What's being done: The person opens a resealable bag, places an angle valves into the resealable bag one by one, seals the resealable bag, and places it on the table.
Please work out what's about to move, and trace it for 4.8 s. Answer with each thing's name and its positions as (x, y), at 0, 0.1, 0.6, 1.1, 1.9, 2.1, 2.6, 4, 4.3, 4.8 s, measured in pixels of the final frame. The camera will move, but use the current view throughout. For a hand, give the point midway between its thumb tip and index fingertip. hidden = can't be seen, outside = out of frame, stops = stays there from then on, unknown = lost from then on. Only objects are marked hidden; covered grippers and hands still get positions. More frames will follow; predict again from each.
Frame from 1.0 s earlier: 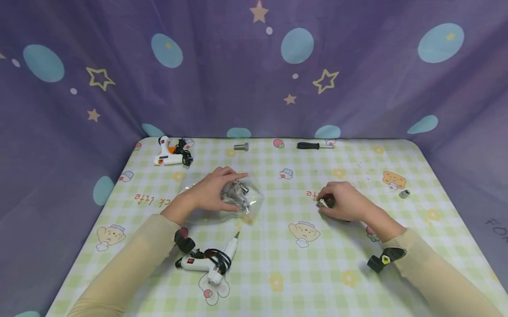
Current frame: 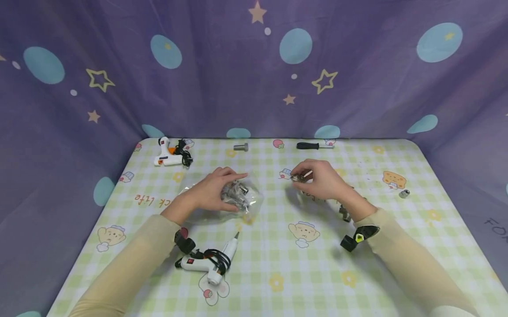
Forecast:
metal angle valve: (299, 178) (295, 178) (273, 178) (254, 184) (244, 190) (243, 190) hidden hidden hidden hidden
right hand: (286, 180) (282, 179) (263, 175) (245, 183) (239, 197) (239, 200) (243, 203) (324, 182) (331, 187) (329, 191)

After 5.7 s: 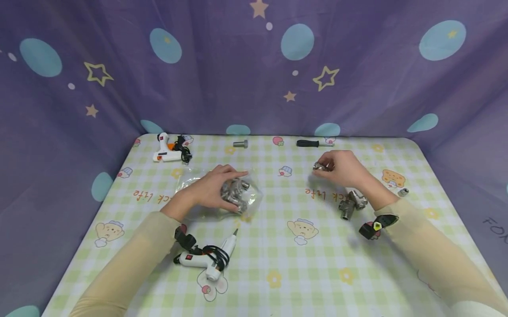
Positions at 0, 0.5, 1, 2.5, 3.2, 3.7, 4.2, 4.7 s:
metal angle valve: (321, 166) (292, 166) (268, 177) hidden hidden hidden hidden hidden
right hand: (309, 169) (281, 171) (257, 181) (245, 186) (289, 165) (324, 169) (343, 190) (349, 200)

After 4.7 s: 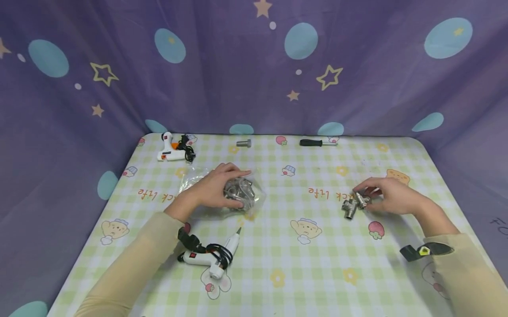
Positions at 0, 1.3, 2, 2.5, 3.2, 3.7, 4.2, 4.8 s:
metal angle valve: (363, 199) (313, 172) (269, 182) (253, 186) hidden hidden hidden hidden
right hand: (353, 200) (304, 173) (260, 183) (244, 188) (236, 190) (247, 187) (281, 177) (314, 176)

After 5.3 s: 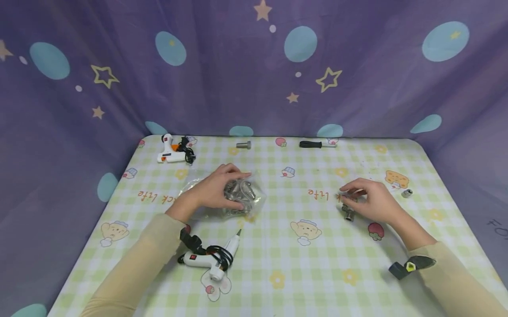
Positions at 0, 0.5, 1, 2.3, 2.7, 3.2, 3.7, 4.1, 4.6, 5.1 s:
metal angle valve: (348, 210) (349, 210) (337, 199) (261, 184) (250, 189) hidden hidden hidden hidden hidden
left hand: (243, 191) (242, 191) (242, 192) (243, 191) (242, 191) (244, 192) (244, 192) (244, 191) (245, 184) (253, 172)
right hand: (335, 196) (337, 212) (327, 198) (252, 188) (242, 192) (243, 193) (251, 194) (255, 219) (248, 220) (252, 223)

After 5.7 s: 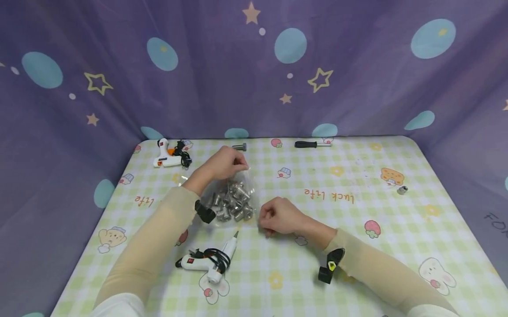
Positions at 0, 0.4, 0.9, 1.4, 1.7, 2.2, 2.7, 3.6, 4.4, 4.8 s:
clear resealable plastic bag: (232, 199) (239, 194) (267, 168) (280, 175) (277, 181) (277, 191) (280, 204) (282, 200) (280, 196) (279, 193)
left hand: (242, 169) (236, 155) (231, 139) (234, 152) (235, 161) (241, 165) (248, 172) (251, 171) (260, 168) (256, 167)
right hand: (256, 225) (279, 203) (309, 151) (317, 147) (314, 157) (285, 149) (252, 174) (268, 175) (271, 171) (283, 170)

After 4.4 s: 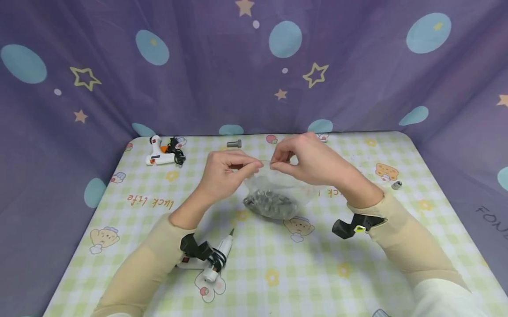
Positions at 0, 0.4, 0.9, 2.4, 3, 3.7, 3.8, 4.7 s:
clear resealable plastic bag: (275, 194) (275, 191) (275, 190) (275, 187) (274, 183) (277, 186) (278, 188) (275, 181)
left hand: (255, 165) (251, 164) (250, 163) (246, 163) (236, 162) (245, 150) (251, 163) (250, 173)
right hand: (267, 168) (279, 168) (286, 168) (312, 169) (315, 161) (301, 142) (301, 144) (290, 170)

